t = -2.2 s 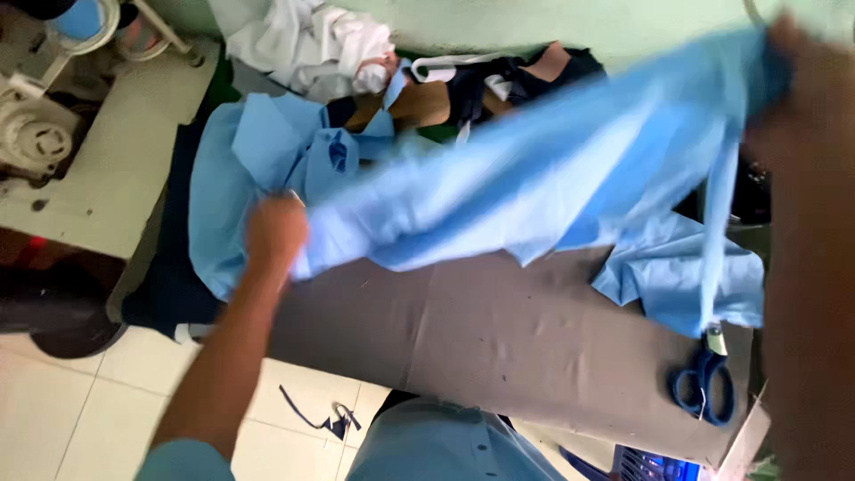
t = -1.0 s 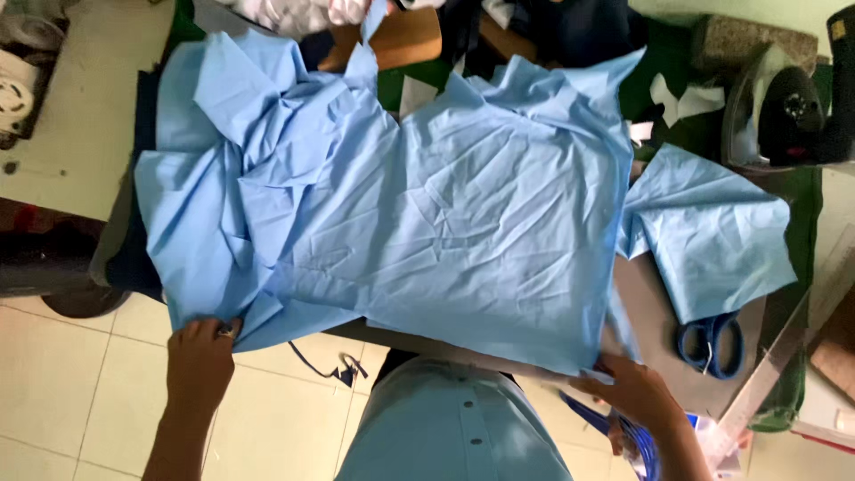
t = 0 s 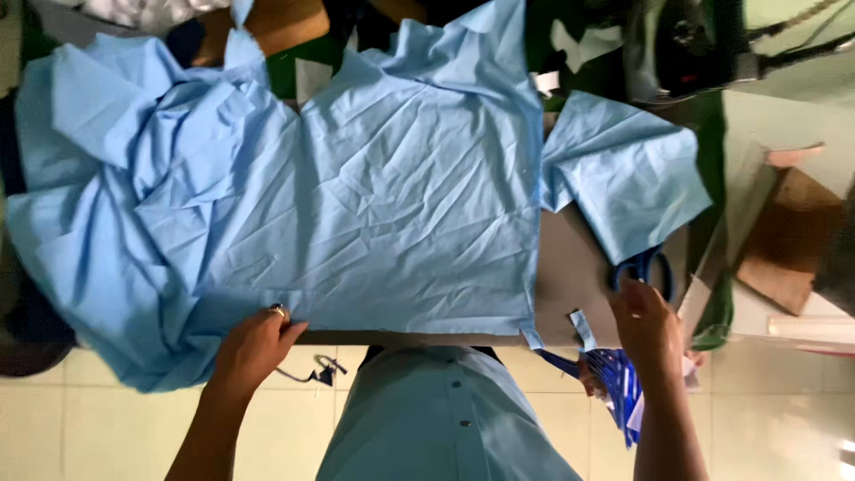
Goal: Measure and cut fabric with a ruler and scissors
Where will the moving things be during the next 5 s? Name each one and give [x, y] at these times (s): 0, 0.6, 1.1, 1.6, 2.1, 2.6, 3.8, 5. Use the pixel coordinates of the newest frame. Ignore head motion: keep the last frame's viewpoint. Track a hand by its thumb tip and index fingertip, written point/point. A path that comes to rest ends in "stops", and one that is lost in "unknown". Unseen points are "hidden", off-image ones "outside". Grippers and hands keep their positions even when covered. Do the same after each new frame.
large light blue fabric: [301, 214] [338, 211] [335, 211] [324, 225] [318, 217] [352, 217] [283, 191] [282, 216]
pale grey fabric scrap: [313, 79] [313, 79] [313, 79] [313, 79] [307, 44] [174, 27] stops
left hand: [302, 330]/[282, 332] [280, 325]/[272, 295] [257, 376]/[255, 385] [257, 254]/[233, 236] [300, 83]/[294, 77] [388, 85]/[371, 81] [207, 171]/[210, 143] [500, 338]/[511, 306]
right hand: [609, 299]/[623, 285] [512, 305]/[543, 326] [520, 299]/[546, 319] unknown

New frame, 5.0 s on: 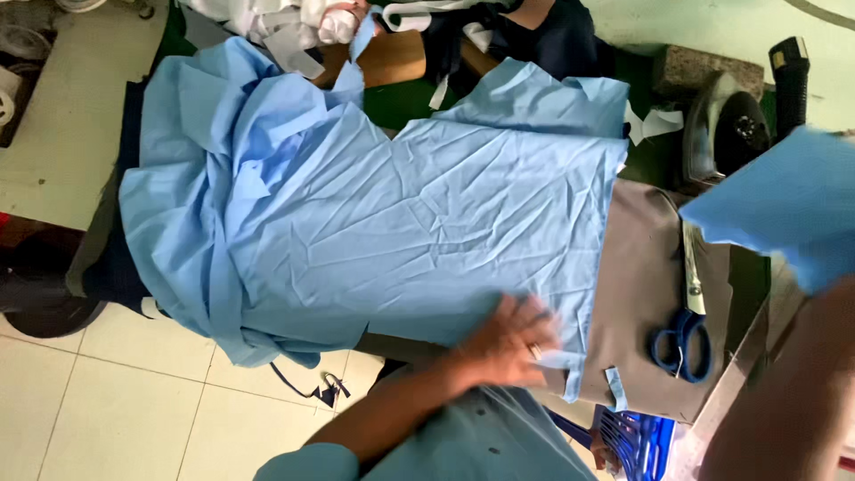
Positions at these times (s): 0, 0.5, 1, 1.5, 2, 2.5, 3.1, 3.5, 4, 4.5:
large light blue fabric: [367, 220] [332, 205] stops
small light blue fabric rectangle: hidden [491, 313] [486, 304] [499, 276] [467, 298] [593, 220] [487, 245] [491, 246] [497, 237] [503, 248]
left hand: [537, 378]/[553, 347] [359, 281]/[354, 275] [416, 331]/[417, 324] [488, 270]/[466, 283] [421, 228]/[394, 254] [427, 114]/[427, 99] [359, 227]/[348, 221] [410, 304]/[393, 297] [389, 257]/[369, 250] [415, 314]/[404, 297]

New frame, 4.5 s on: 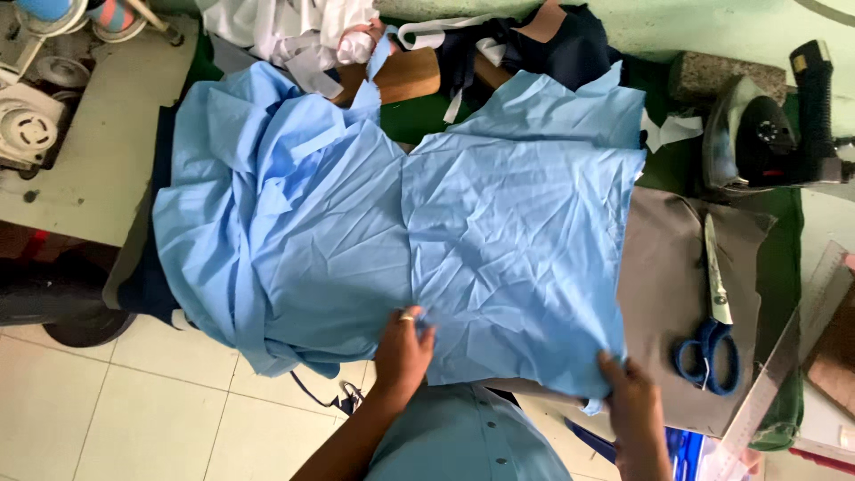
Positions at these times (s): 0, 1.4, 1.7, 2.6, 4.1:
large light blue fabric: [354, 227] [354, 227] [354, 227] [351, 223] [335, 231]
small light blue fabric rectangle: [518, 261] [529, 224] [527, 238] [521, 244] [520, 269]
left hand: [431, 327]/[419, 311] [432, 255]/[409, 225] [420, 296]/[399, 266] [313, 346]/[311, 323] [469, 139]/[456, 130]
right hand: [601, 356]/[596, 361] [589, 319]/[595, 327] [584, 339]/[592, 348] [578, 364]/[595, 367] [629, 174]/[633, 179]

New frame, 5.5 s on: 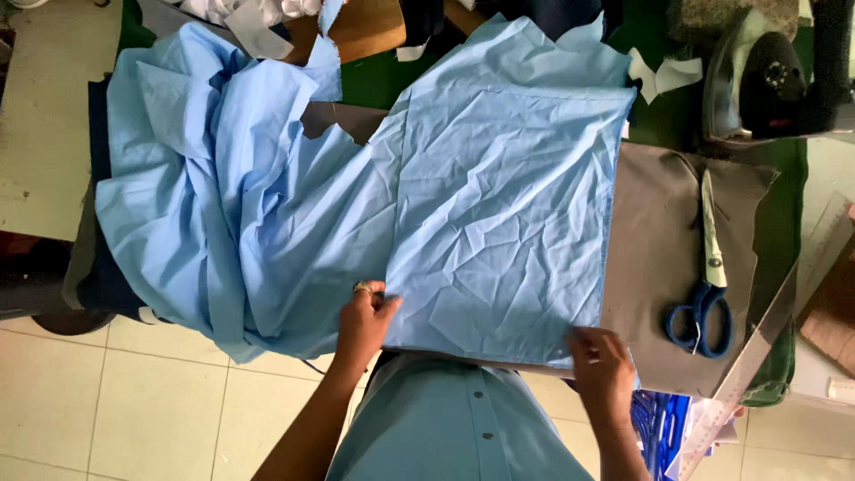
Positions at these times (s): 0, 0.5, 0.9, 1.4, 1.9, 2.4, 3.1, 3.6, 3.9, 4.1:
left hand: [398, 300]/[382, 291] [400, 299]/[383, 301] [392, 246]/[383, 252] [416, 148]/[407, 114] [409, 138]/[410, 97] [402, 140]/[399, 99] [437, 75]/[434, 71] [527, 153]/[532, 125] [546, 169]/[553, 130] [488, 247]/[487, 204]
right hand: [571, 340]/[576, 333] [586, 333]/[593, 325] [525, 325]/[530, 319] [395, 320]/[402, 320] [393, 318]/[400, 321] [527, 292]/[543, 280] [531, 279]/[577, 247] [512, 224]/[516, 214] [587, 270]/[589, 263] [644, 308]/[647, 300]

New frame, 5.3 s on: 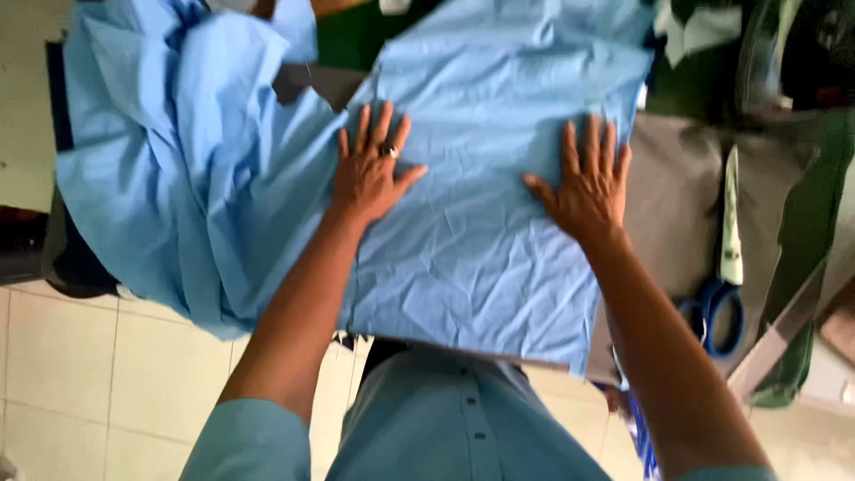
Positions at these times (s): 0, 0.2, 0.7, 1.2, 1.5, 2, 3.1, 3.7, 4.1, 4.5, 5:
large light blue fabric: [274, 174] [274, 174] [274, 174] [274, 174] [274, 174] [274, 174] [274, 174] [300, 193] [277, 191] [251, 193] [209, 163]
blue-handled scissors: [725, 274] [725, 274] [725, 274] [725, 274] [723, 274] [745, 397] hidden [419, 432] [389, 463] [324, 418] [316, 388]
left hand: [423, 165]/[406, 117] [455, 147]/[456, 107] [410, 168]/[400, 122] [370, 281]/[364, 264] [536, 384]/[535, 376] [570, 383]/[545, 363] [458, 401]/[445, 379] [341, 328]/[337, 318] [341, 320]/[331, 316] [321, 328]/[314, 322] [314, 310]/[314, 295]
right hand: [525, 177]/[567, 124] [483, 173]/[508, 115] [515, 164]/[561, 114] [685, 301]/[725, 284] [702, 332]/[742, 290] [779, 415]/[746, 415] unknown

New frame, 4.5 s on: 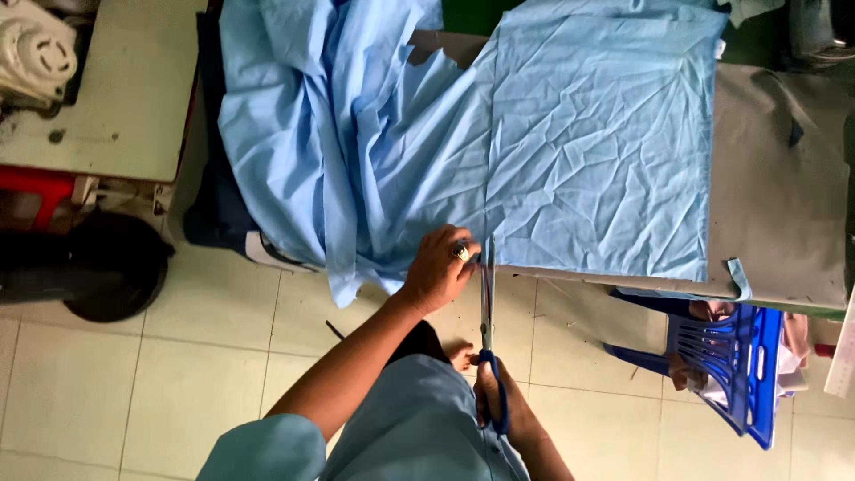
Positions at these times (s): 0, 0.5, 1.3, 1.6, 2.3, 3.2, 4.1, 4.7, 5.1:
large light blue fabric: [394, 147] [368, 118] stops
blue-handled scissors: [488, 347] [487, 313] [494, 229] [496, 207] [500, 161] [502, 89] [788, 389] [709, 355] [703, 358]
left hand: [470, 265]/[473, 252] [460, 249]/[463, 233] [475, 139]/[468, 80] [477, 133]/[467, 76] [473, 137]/[466, 81] [473, 136]/[467, 90] [703, 271]/[710, 252] [702, 276]/[716, 265] [713, 272]/[717, 270]
right hand: [484, 366]/[469, 371] [484, 327]/[465, 342] [489, 236]/[464, 261] [497, 210]/[472, 236] [498, 154]/[477, 188] [499, 72]/[483, 120] [769, 400]/[782, 423] [699, 381]/[682, 375] [691, 376]/[686, 379]

